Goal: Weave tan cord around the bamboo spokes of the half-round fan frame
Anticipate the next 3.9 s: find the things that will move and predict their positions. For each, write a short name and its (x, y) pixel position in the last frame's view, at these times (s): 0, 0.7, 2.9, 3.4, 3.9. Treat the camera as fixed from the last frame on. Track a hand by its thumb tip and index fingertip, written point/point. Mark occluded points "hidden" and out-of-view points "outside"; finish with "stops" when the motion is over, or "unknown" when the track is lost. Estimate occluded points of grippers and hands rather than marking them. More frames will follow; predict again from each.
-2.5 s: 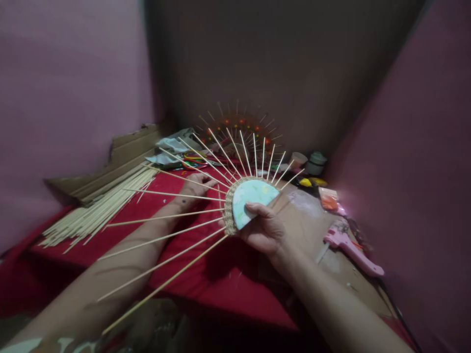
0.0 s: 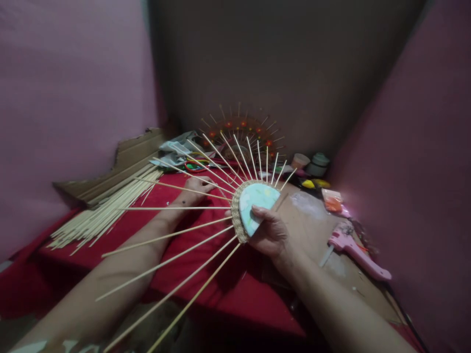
half-round fan frame with bamboo spokes: (253, 201) (261, 197) (253, 201) (252, 204) (250, 214)
tan cord: (223, 193) (211, 180) hidden hidden (231, 183)
left hand: (217, 186)/(214, 189) (201, 173)/(198, 174) unknown
right hand: (253, 210)/(246, 201) (254, 208)/(247, 199) (251, 214)/(241, 204) (261, 199)/(256, 195) (255, 209)/(254, 201)

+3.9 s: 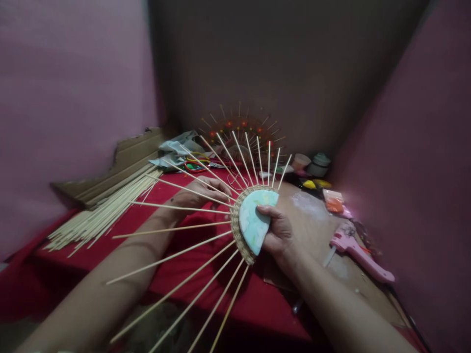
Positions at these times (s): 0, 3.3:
tan cord: (232, 183) (226, 191)
left hand: (230, 198)/(228, 197) (223, 183)/(225, 185)
right hand: (256, 210)/(255, 202) (255, 223)/(249, 210)

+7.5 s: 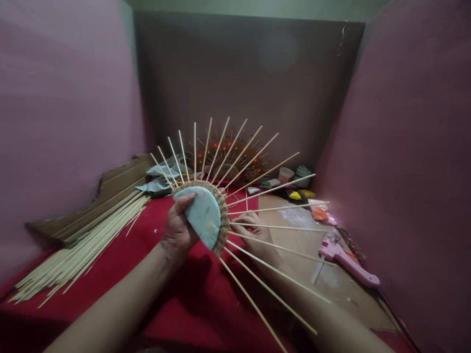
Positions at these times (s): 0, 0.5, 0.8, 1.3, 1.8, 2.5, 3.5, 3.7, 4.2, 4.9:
half-round fan frame with bamboo spokes: (204, 211) (204, 214) (206, 214) (209, 214) (199, 208) (194, 202) (181, 194) (182, 194) (194, 198) (207, 204)
tan cord: (234, 203) (233, 203) (235, 205) (238, 207) (234, 230) (247, 227) (232, 201) (229, 201) (228, 210) (235, 214)
left hand: (196, 196)/(203, 190) (196, 199)/(201, 195) (194, 196)/(202, 195) (203, 209)/(216, 199) (194, 199)/(209, 193) (188, 194)/(194, 185) (176, 187)/(178, 179) (178, 188)/(182, 180) (191, 192)/(194, 182) (204, 195)/(214, 193)
right hand: (232, 224)/(229, 226) (241, 216)/(241, 220) (237, 220)/(241, 224) (235, 221)/(236, 223) (246, 213)/(253, 221) (257, 211)/(264, 212) (270, 206)/(272, 209) (253, 221)/(259, 227) (234, 227)/(227, 211) (229, 223)/(232, 229)

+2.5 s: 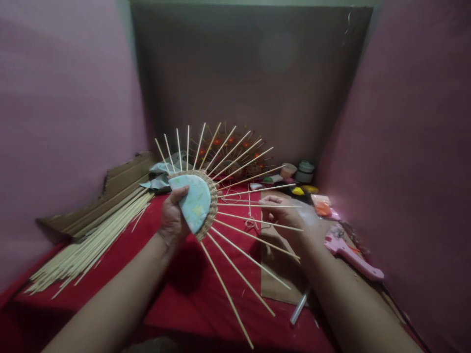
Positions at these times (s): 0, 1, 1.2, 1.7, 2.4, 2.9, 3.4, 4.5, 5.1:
half-round fan frame with bamboo spokes: (196, 197) (183, 190) (185, 190) (196, 193) (209, 199) (210, 203) (204, 197) (177, 181) (194, 185)
tan cord: (249, 222) (233, 196) (231, 196) (230, 205) (237, 209) (238, 209) (245, 232) (237, 199) (228, 197)
left hand: (190, 189)/(196, 180) (178, 183)/(180, 175) (180, 184)/(184, 176) (193, 188)/(196, 178) (205, 190)/(215, 188) (205, 191)/(219, 191) (198, 187)/(210, 184) (174, 175)/(178, 168) (189, 181)/(196, 173)
right hand: (259, 206)/(266, 207) (273, 200)/(274, 203) (255, 216)/(261, 222) (236, 221)/(229, 206) (231, 217)/(234, 224) (231, 216)/(231, 220) (238, 217)/(244, 222) (267, 208)/(267, 212) (245, 225)/(242, 214)

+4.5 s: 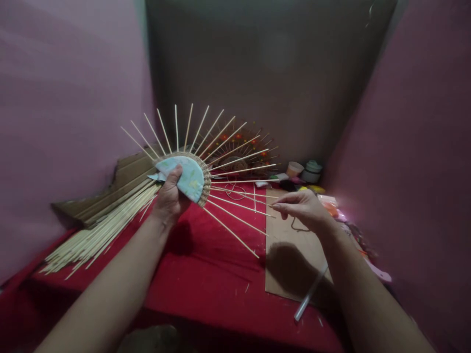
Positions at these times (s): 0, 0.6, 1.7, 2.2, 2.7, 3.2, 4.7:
half-round fan frame with bamboo spokes: (184, 174) (201, 178) (218, 194) (212, 190) (203, 182) (201, 181) (186, 175)
tan cord: (243, 194) (234, 192) (251, 208) (246, 210) (250, 201) (246, 200) (238, 196)
left hand: (182, 168)/(186, 160) (196, 174)/(203, 167) (234, 205)/(237, 201) (226, 197)/(229, 194) (219, 189)/(217, 182) (215, 187)/(214, 183) (205, 181)/(202, 175)
right hand: (274, 205)/(273, 209) (250, 221)/(247, 210) (244, 211)/(246, 216) (245, 213)/(254, 221) (266, 209)/(276, 214) (257, 216)/(261, 219) (266, 204)/(267, 206)

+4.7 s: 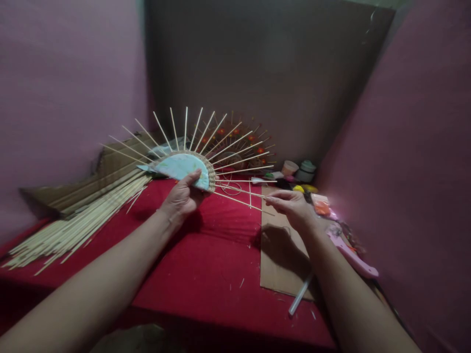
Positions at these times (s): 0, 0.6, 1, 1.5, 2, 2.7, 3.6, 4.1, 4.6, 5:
half-round fan frame with bamboo spokes: (183, 166) (186, 165) (195, 169) (200, 173) (206, 176) (202, 176) (188, 166) (192, 168) (199, 174) (197, 174)
tan cord: (237, 189) (235, 187) (234, 192) (238, 200) (242, 205) (242, 207) (246, 194) (248, 194) (244, 199) (251, 202)
left hand: (203, 173)/(200, 167) (200, 169)/(200, 166) (209, 172)/(210, 170) (217, 176)/(218, 176) (222, 179)/(222, 183) (226, 187)/(225, 192) (219, 180)/(216, 181) (214, 177)/(208, 178) (221, 181)/(220, 184) (219, 181)/(218, 183)
right hand: (266, 198)/(266, 201) (260, 203)/(264, 210) (239, 215)/(233, 198) (240, 206)/(237, 209) (235, 209)/(236, 216) (238, 213)/(235, 215) (265, 194)/(265, 197) (267, 198)/(270, 205) (247, 214)/(242, 193) (257, 206)/(256, 202)

